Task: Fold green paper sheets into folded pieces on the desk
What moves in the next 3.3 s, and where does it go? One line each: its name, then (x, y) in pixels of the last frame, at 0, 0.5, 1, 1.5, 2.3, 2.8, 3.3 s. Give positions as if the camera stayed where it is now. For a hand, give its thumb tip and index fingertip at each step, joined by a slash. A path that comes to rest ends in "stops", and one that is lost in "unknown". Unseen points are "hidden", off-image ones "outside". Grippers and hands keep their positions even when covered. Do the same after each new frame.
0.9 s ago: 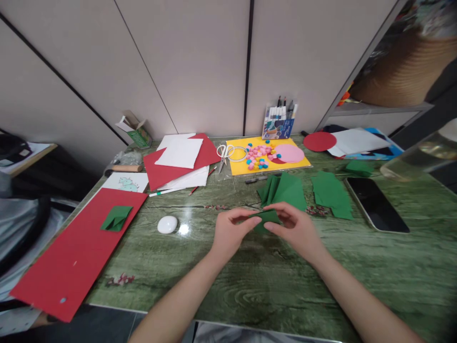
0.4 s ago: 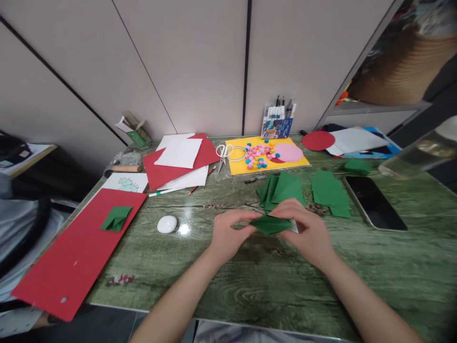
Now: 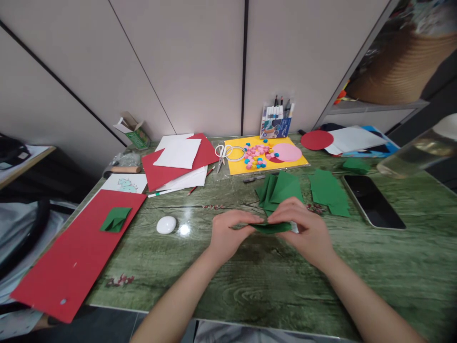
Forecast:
small folded green paper: (271, 228) (263, 216) (263, 216) (263, 217) (259, 214) (266, 227) (268, 225)
left hand: (259, 225)/(262, 223) (258, 218)/(253, 220) (260, 218)/(253, 221) (265, 228)/(258, 222) (249, 208)/(243, 202) (258, 218)/(254, 217) (260, 221)/(263, 217)
right hand: (271, 227)/(268, 224) (271, 213)/(273, 215) (269, 213)/(269, 209) (267, 217)/(273, 219) (264, 219)/(276, 227) (260, 222)/(268, 229) (261, 219)/(267, 226)

